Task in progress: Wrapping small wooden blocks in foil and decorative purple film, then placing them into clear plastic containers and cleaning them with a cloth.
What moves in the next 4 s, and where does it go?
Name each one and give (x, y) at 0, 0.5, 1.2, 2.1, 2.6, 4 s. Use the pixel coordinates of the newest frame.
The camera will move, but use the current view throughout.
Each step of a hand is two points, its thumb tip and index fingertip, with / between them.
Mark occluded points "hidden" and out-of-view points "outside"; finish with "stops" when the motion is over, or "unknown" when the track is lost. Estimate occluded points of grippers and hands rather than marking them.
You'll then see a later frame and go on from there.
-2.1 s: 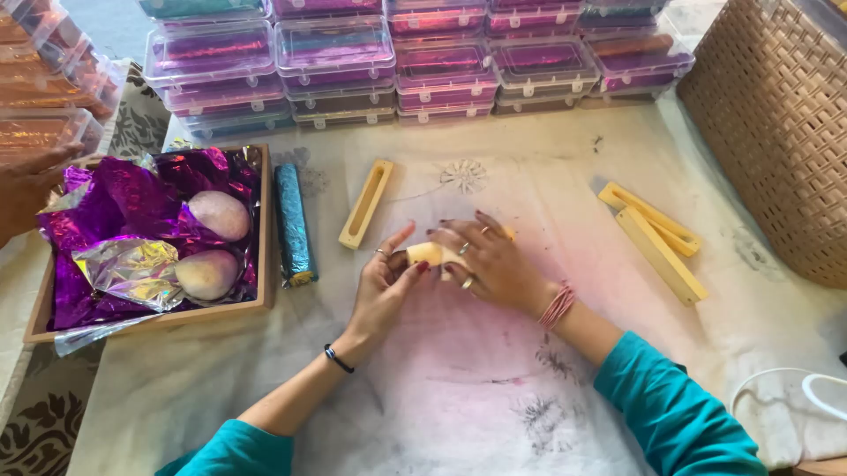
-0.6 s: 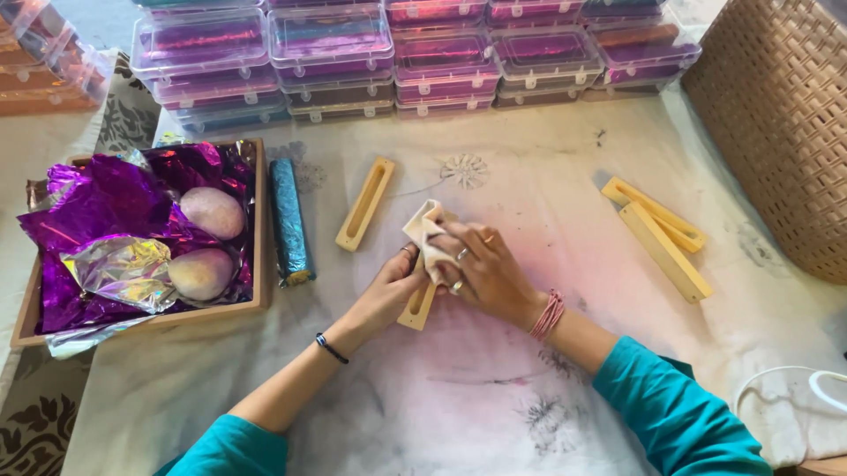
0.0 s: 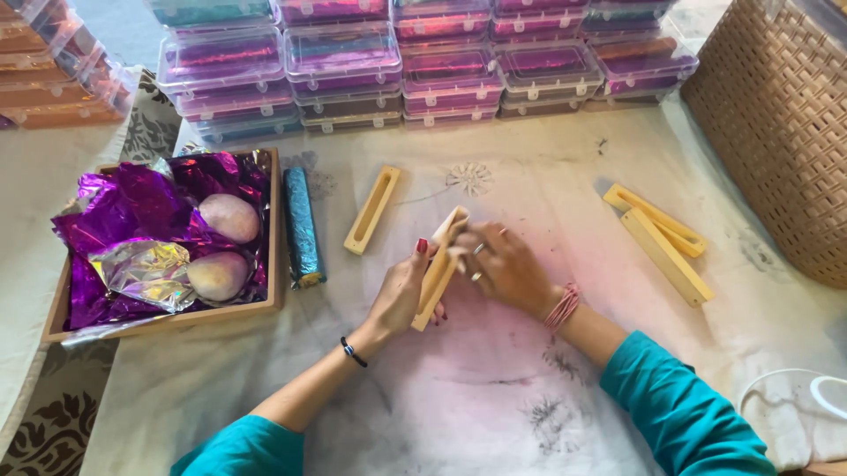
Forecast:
slotted wooden block: (438, 271) (445, 270) (449, 262) (474, 252) (475, 247) (475, 211)
white and yellow cloth: (458, 238) (436, 301) (468, 232) (502, 219) (492, 210) (447, 252)
left hand: (419, 246)/(445, 251) (420, 249)/(449, 249) (432, 260)/(445, 254) (435, 268)/(453, 265) (457, 279)/(452, 258) (454, 283)/(453, 292)
right hand: (463, 258)/(456, 241) (432, 327)/(434, 316) (461, 252)/(465, 238) (526, 198)/(501, 206) (527, 206)/(505, 213) (466, 255)/(455, 241)

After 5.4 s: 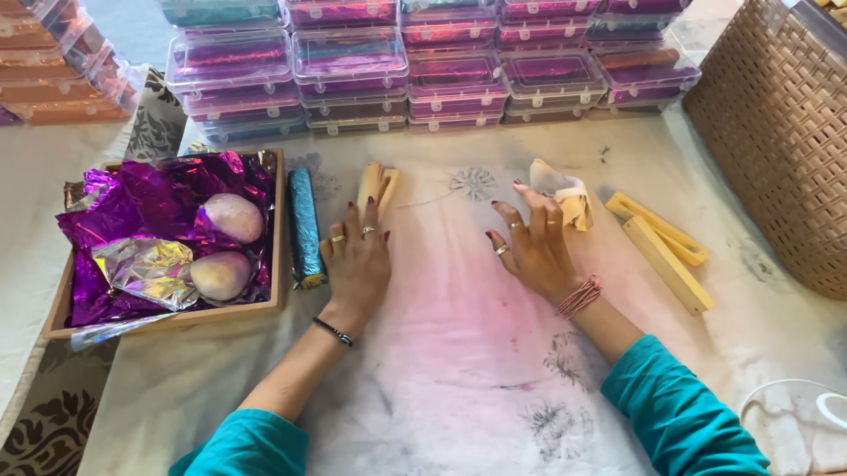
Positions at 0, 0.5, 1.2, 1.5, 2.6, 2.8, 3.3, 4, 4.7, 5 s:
slotted wooden block: (368, 193) (467, 252) (447, 248) (447, 247) (446, 246) (492, 225) stops
slotted wooden block: (386, 193) (458, 262) (444, 260) (443, 259) (440, 263) (469, 250) stops
purple and silver foil sheet: (146, 270) (146, 270) (146, 270) (159, 272) (172, 207) (301, 218) (432, 260) (430, 257) (423, 243) (411, 254)
left hand: (384, 237)/(370, 201) (430, 273)/(454, 254) (172, 225)/(192, 168) (155, 252)/(151, 222) (225, 200)/(210, 184) (387, 255)/(391, 233) (437, 254)/(435, 242) (435, 197)/(421, 171) (497, 388)/(500, 267) (489, 371)/(474, 289)
right hand: (492, 232)/(498, 202) (479, 263)/(470, 221) (480, 259)/(477, 230) (482, 259)/(480, 231) (479, 262)/(475, 233) (449, 287)/(465, 217) (469, 276)/(460, 271) (487, 244)/(471, 256) (492, 249)/(485, 244) (484, 244)/(477, 250)

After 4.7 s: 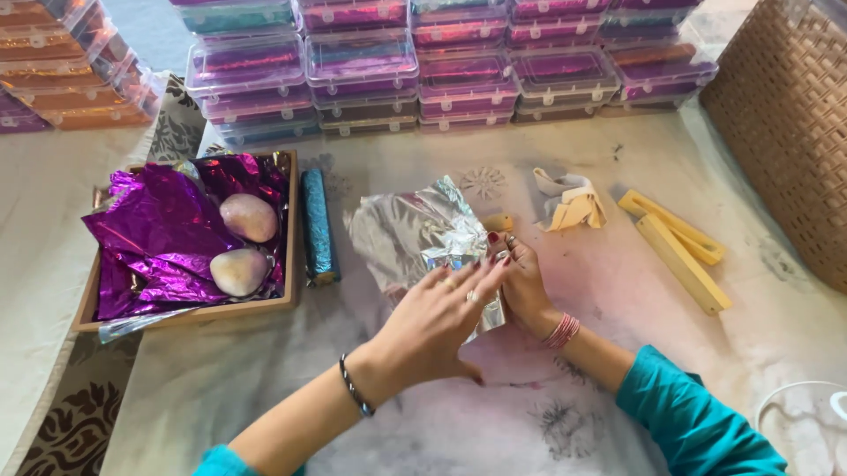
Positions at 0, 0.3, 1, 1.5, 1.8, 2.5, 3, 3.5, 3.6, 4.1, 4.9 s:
slotted wooden block: (495, 223) (495, 223) (495, 223) (445, 237) (454, 236) (463, 239) (450, 229) (415, 255) (420, 259) (504, 215) (419, 229)
slotted wooden block: (463, 252) (463, 252) (463, 252) (463, 252) (463, 252) (463, 252) (463, 252) (431, 268) (434, 272) (502, 224) (433, 253)
purple and silver foil sheet: (421, 245) (410, 256) (410, 263) (379, 259) (378, 252) (364, 255) (361, 242) (363, 233) (366, 238) (431, 225) (439, 233)
left hand: (495, 390)/(498, 268) (489, 373)/(472, 290) (445, 329)/(452, 286) (427, 308)/(438, 266) (419, 301)/(429, 261) (412, 297)/(414, 255) (410, 296)/(410, 264) (409, 291)/(401, 249) (413, 292)/(413, 252) (465, 286)/(481, 270) (429, 279)/(418, 238)
right hand: (494, 251)/(486, 246) (486, 246)/(479, 252) (516, 224)/(503, 211) (509, 239)/(504, 226) (503, 246)/(484, 226) (519, 239)/(501, 212) (485, 244)/(477, 211) (462, 285)/(450, 247) (455, 284)/(452, 250) (521, 245)/(524, 220) (468, 273)/(448, 233)

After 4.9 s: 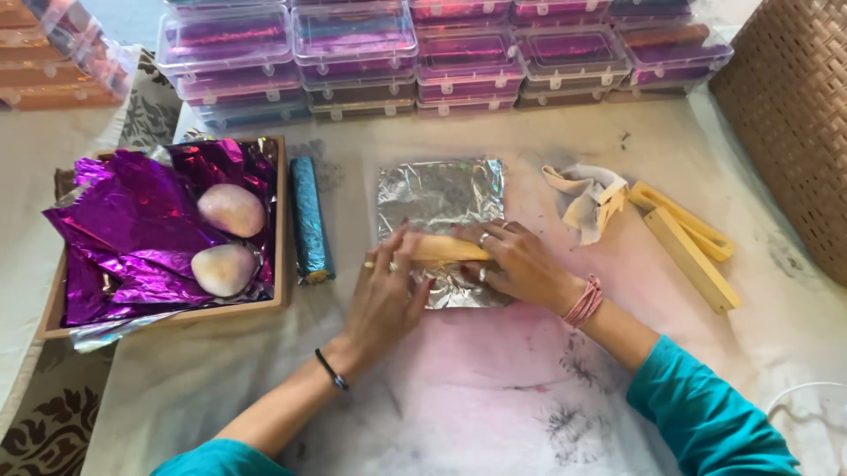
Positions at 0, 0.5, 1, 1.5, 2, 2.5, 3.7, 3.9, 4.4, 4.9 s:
slotted wooden block: (447, 259) (456, 279) (466, 278) (461, 278) (451, 281) (473, 287) hidden hidden hidden hidden
left hand: (434, 278)/(422, 233) (413, 263)/(406, 224) (411, 267)/(410, 237) (412, 268)/(409, 236) (412, 286)/(402, 234) (411, 306)/(423, 291) (412, 248)/(395, 222) (408, 248)/(382, 205) (401, 245)/(388, 210) (482, 367)/(496, 328)
right hand: (474, 271)/(453, 228) (502, 266)/(488, 237) (511, 264)/(502, 233) (509, 265)/(501, 236) (501, 276)/(491, 243) (502, 276)/(492, 244) (499, 251)/(496, 245) (496, 251)/(492, 240) (476, 275)/(470, 245) (483, 284)/(469, 249)

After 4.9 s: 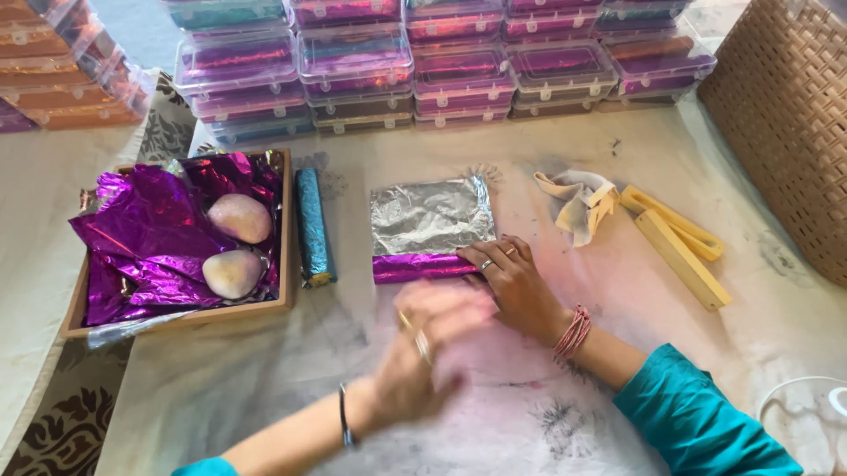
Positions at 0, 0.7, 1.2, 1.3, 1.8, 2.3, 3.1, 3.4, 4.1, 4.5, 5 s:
left hand: (470, 355)/(481, 317) (506, 438)/(563, 400) (432, 281)/(436, 249) (435, 281)/(437, 250) (435, 285)/(436, 255) (436, 283)/(434, 252) (433, 282)/(430, 252) stops
right hand: (477, 284)/(464, 251) (469, 276)/(463, 246) (471, 279)/(464, 248) (484, 256)/(488, 220) (491, 238)/(493, 225) (494, 228)/(488, 228) (469, 278)/(466, 250) (468, 280)/(468, 252) (496, 229)/(501, 224) (496, 239)/(491, 235) (484, 283)/(481, 245)

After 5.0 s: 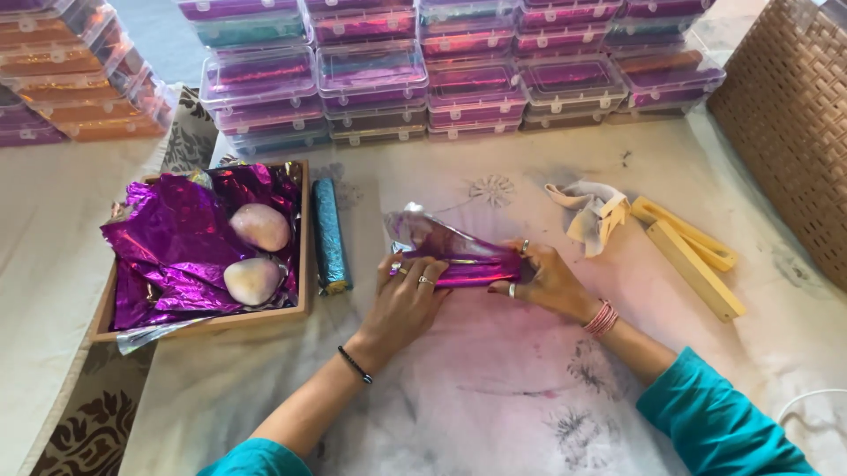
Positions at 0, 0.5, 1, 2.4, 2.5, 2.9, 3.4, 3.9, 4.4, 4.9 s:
purple and silver foil sheet: (454, 253) (462, 262) (467, 277) (460, 252) (461, 260) (457, 267) (459, 270) (458, 262) stops
left hand: (446, 290)/(440, 265) (443, 279)/(408, 247) (426, 277)/(435, 258) (418, 263)/(427, 254) (424, 269)/(430, 260) (428, 271)/(430, 258) (426, 267)/(428, 265) (428, 268)/(429, 252) (437, 280)/(433, 253) (437, 276)/(432, 255)
right hand: (495, 292)/(492, 254) (508, 271)/(500, 252) (509, 271)/(496, 247) (502, 265)/(496, 259) stops

